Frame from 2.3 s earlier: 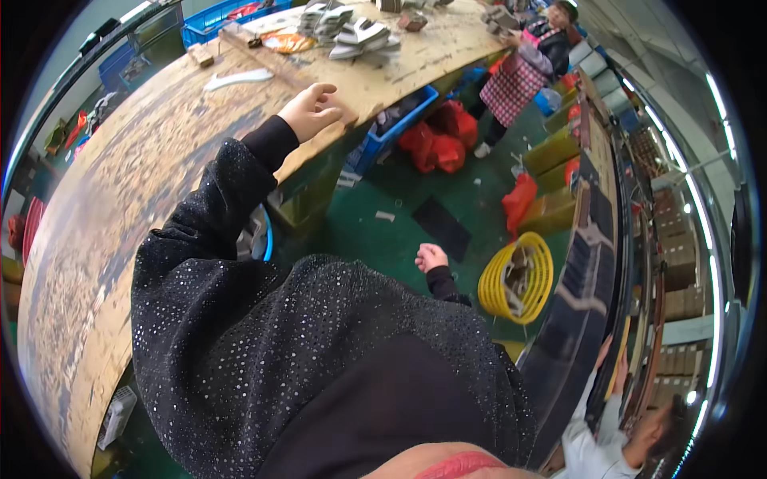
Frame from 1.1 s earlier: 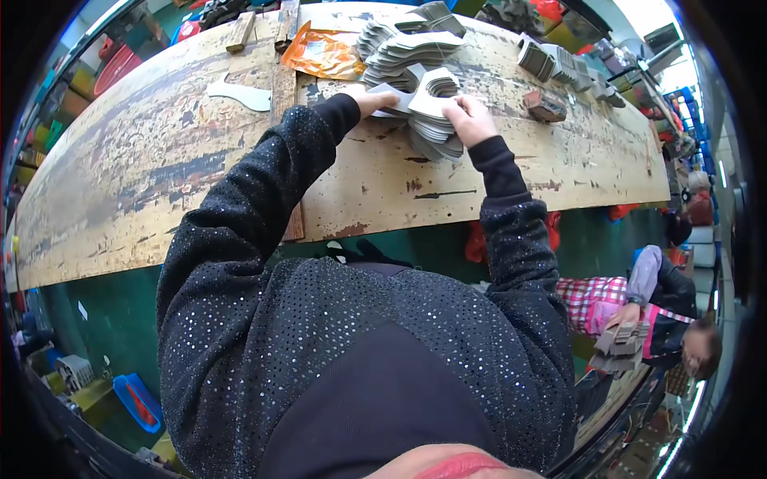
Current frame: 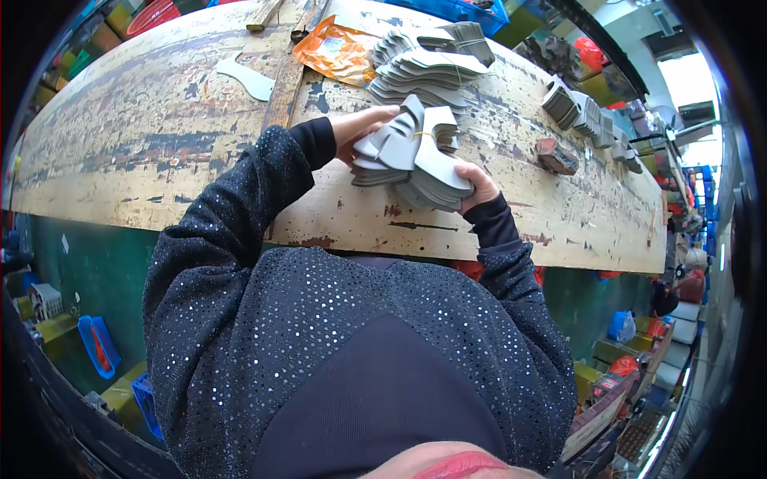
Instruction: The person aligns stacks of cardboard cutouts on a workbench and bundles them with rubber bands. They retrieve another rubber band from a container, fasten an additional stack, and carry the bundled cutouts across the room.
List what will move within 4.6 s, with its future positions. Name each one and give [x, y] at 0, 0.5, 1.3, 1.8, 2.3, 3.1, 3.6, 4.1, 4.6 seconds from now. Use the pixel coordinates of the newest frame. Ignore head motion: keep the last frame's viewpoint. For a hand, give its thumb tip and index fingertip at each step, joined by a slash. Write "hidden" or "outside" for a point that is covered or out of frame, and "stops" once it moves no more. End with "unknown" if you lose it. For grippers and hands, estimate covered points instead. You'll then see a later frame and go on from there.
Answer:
stack of grey arch-shaped cardboard cutouts: [411, 153] [406, 156] [351, 173] [318, 184] [287, 203] [333, 174] [352, 166] [341, 179] [323, 175]
tied bundle of long grey cardboard cutouts: [422, 69] [422, 69] [422, 69] [422, 69] [413, 82] [471, 79] [465, 113] [436, 102] [405, 117]
yellow rubber band: [424, 133] [413, 143] [352, 169] [313, 179] [272, 200] [326, 156] [351, 153] [345, 165] [350, 164]
left hand: [396, 110]/[398, 140] [386, 130]/[401, 147] [359, 191]/[354, 162] [279, 196]/[335, 152] [253, 220]/[297, 180] [310, 166]/[352, 148] [336, 165]/[364, 158] [338, 183]/[347, 185] [326, 172]/[337, 172]
right hand: [460, 165]/[431, 155] [457, 183]/[423, 146] [383, 180]/[366, 163] [396, 88]/[391, 82] [431, 98]/[426, 64] [473, 112]/[477, 91] [459, 158]/[466, 126] [447, 133]/[460, 101] [417, 128]/[437, 83]

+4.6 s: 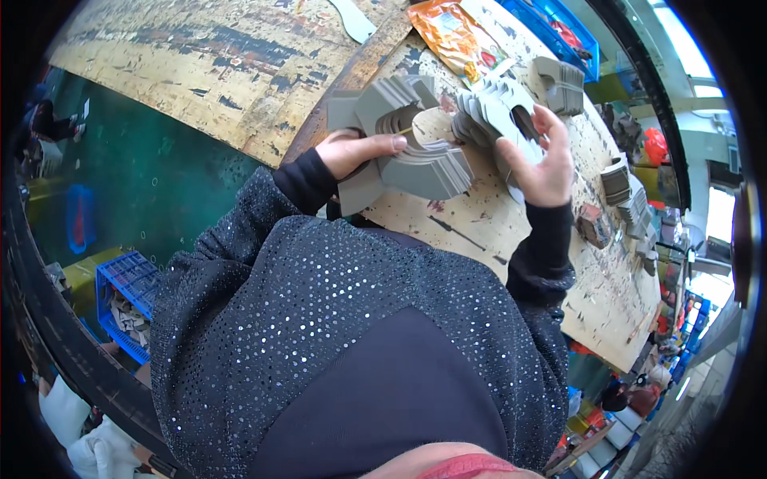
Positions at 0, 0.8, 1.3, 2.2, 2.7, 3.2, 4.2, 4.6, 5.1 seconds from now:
stack of grey arch-shaped cardboard cutouts: [398, 141] [427, 158] [430, 160] [440, 168] [447, 165] [431, 171] [432, 170] [433, 174] [432, 180]
tied bundle of long grey cardboard cutouts: [501, 126] [513, 140] stops
yellow rubber band: [419, 142] [427, 145] [430, 148] [464, 145] [462, 151] [446, 145] [469, 147] [455, 151] [445, 154]
left hand: [398, 140]/[402, 144] [395, 170]/[401, 140] [403, 198]/[402, 148] [407, 186]/[411, 153] [414, 191]/[417, 155] [388, 163]/[402, 133] [418, 152]/[431, 127] [416, 154]/[415, 156] [427, 150]/[430, 161]
right hand: [503, 140]/[538, 109] [464, 185]/[454, 174] [437, 208]/[451, 164] [432, 209]/[449, 174] [434, 208]/[476, 165] [469, 148]/[471, 144] [480, 161]/[488, 163] [474, 173]/[481, 174] [468, 184]/[473, 179]

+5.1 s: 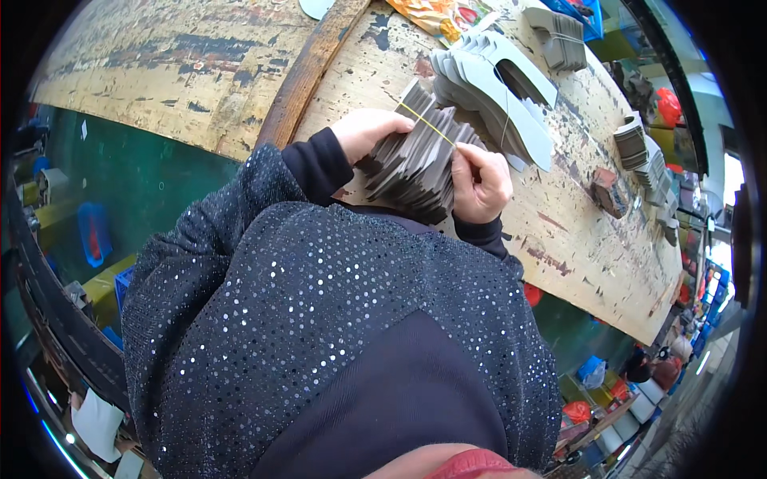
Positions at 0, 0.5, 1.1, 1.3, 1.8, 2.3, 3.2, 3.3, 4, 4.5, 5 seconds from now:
stack of grey arch-shaped cardboard cutouts: [417, 153] [414, 150] [410, 135] [405, 123] [407, 115] [387, 122] [392, 105] [396, 113] [378, 156] [392, 164] [395, 149]
yellow rubber band: [428, 123] [430, 123] [424, 105] [430, 92] [427, 89] hidden hidden hidden [404, 136] [420, 139] [414, 119]
left hand: [406, 121]/[414, 132] [408, 119]/[387, 104] [395, 172]/[371, 82] [390, 155]/[371, 66] [373, 167]/[394, 76] [378, 175]/[378, 80] [386, 159]/[401, 72] [386, 159]/[400, 77] [345, 146]/[377, 139] [359, 146]/[391, 145] [341, 138]/[383, 132]
right hand: [457, 155]/[462, 149] [454, 146]/[457, 143] [446, 132]/[452, 131] [446, 128]/[455, 126] [426, 136]/[434, 129] [378, 151]/[400, 76] [371, 122]/[410, 66] [401, 120]/[421, 72] [452, 153]/[452, 114] [476, 146]/[425, 130] [499, 121]/[437, 115]

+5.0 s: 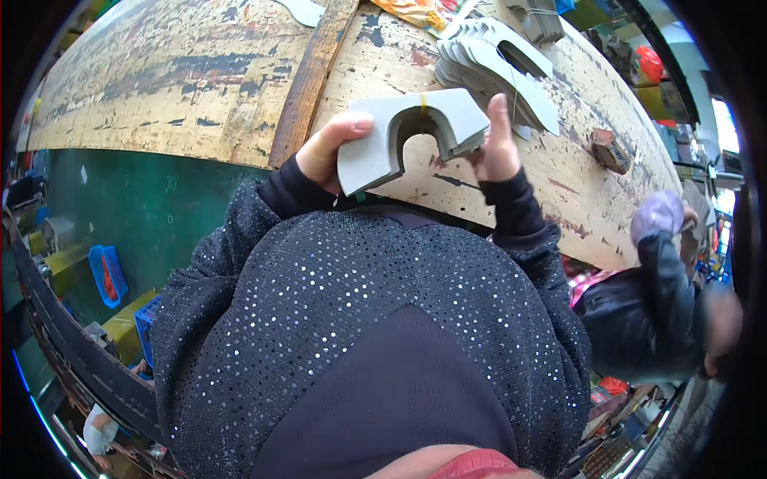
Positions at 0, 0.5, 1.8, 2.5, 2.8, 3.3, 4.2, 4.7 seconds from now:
stack of grey arch-shaped cardboard cutouts: [410, 132] [389, 157] [393, 124] [409, 162] [414, 175] [421, 192] [408, 203] [405, 153]
yellow rubber band: [423, 102] [408, 136] [443, 119] [450, 168] [456, 180] [462, 192] [468, 240] [457, 224]
yellow rubber band: hidden hidden hidden hidden hidden hidden [431, 191] [415, 121]
left hand: [361, 123]/[396, 118] [343, 142]/[401, 123] [353, 124]/[411, 69] [382, 154]/[434, 109] [389, 171]/[436, 124] [393, 189]/[436, 136] [361, 197]/[418, 159] [355, 130]/[402, 129]
right hand: [498, 94]/[441, 99] [411, 127]/[407, 124] [455, 97]/[454, 94] [462, 149]/[462, 143] [477, 167]/[478, 163] [483, 181]/[484, 177] [501, 256]/[511, 244] [461, 237]/[457, 233]

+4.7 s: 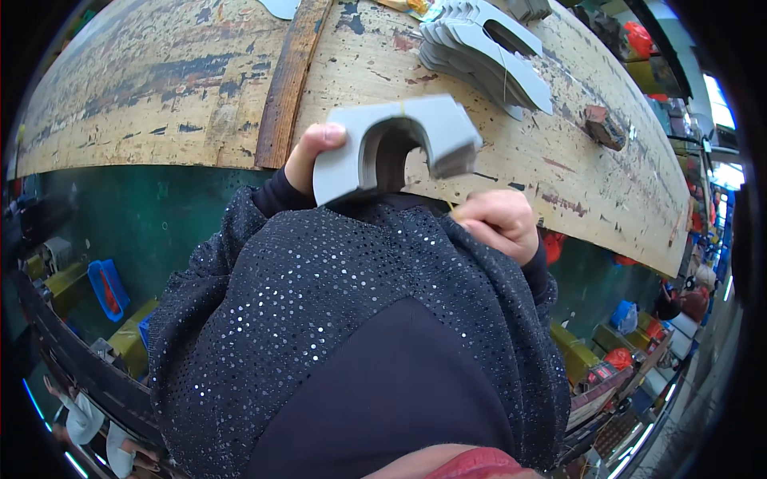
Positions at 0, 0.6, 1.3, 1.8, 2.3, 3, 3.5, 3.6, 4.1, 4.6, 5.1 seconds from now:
stack of grey arch-shaped cardboard cutouts: [393, 144] [381, 134] [387, 177] [384, 186] [379, 179] [375, 134] [376, 105] [373, 112] [385, 106] [401, 107] [402, 95]
yellow rubber band: [401, 109] [347, 102] [403, 151] [420, 152] [413, 192] [470, 153] [421, 129] [425, 140] hidden hidden hidden
left hand: [339, 125]/[388, 118] [299, 125]/[365, 105] [303, 169]/[397, 113] [311, 175]/[401, 119] [316, 169]/[400, 130] [310, 129]/[369, 104] [321, 98]/[371, 80] [313, 104]/[367, 83] [306, 102]/[363, 77] [328, 105]/[385, 87] [346, 99]/[394, 86]
right hand: [457, 227]/[453, 222] [480, 159]/[470, 165] [434, 163]/[432, 135] [454, 140]/[451, 140] [503, 248]/[484, 154] [499, 162]/[498, 159] [430, 151]/[423, 142] [433, 162]/[427, 149] [462, 143]/[456, 130] [430, 132]/[418, 128] [426, 102]/[400, 105]

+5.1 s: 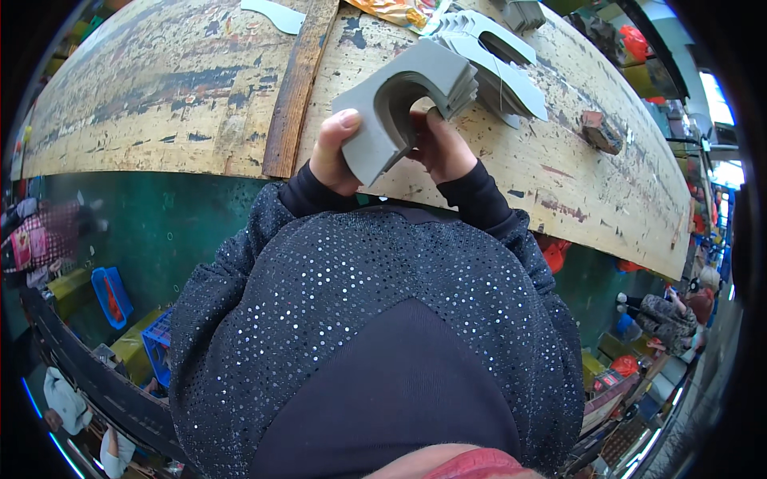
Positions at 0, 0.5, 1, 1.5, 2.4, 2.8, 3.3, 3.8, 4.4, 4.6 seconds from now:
stack of grey arch-shaped cardboard cutouts: [401, 105] [413, 116] [433, 120] [432, 157] [422, 156] [407, 151] [396, 149] [390, 153] [377, 155] [374, 156]
left hand: [348, 109]/[394, 97] [377, 124]/[388, 94] [428, 149]/[386, 94] [406, 184]/[398, 120] [412, 175]/[417, 97] [383, 170]/[403, 90] [363, 167]/[395, 92] [347, 167]/[386, 95] [338, 174]/[385, 132] [335, 178]/[382, 135]
right hand: [425, 112]/[401, 116] [423, 131]/[392, 118] [427, 149]/[403, 115] [417, 219]/[397, 161] [434, 139]/[419, 135] [407, 129]/[397, 125] [404, 121]/[391, 121] [403, 130]/[402, 120] [393, 142]/[380, 144] [392, 146]/[377, 147]

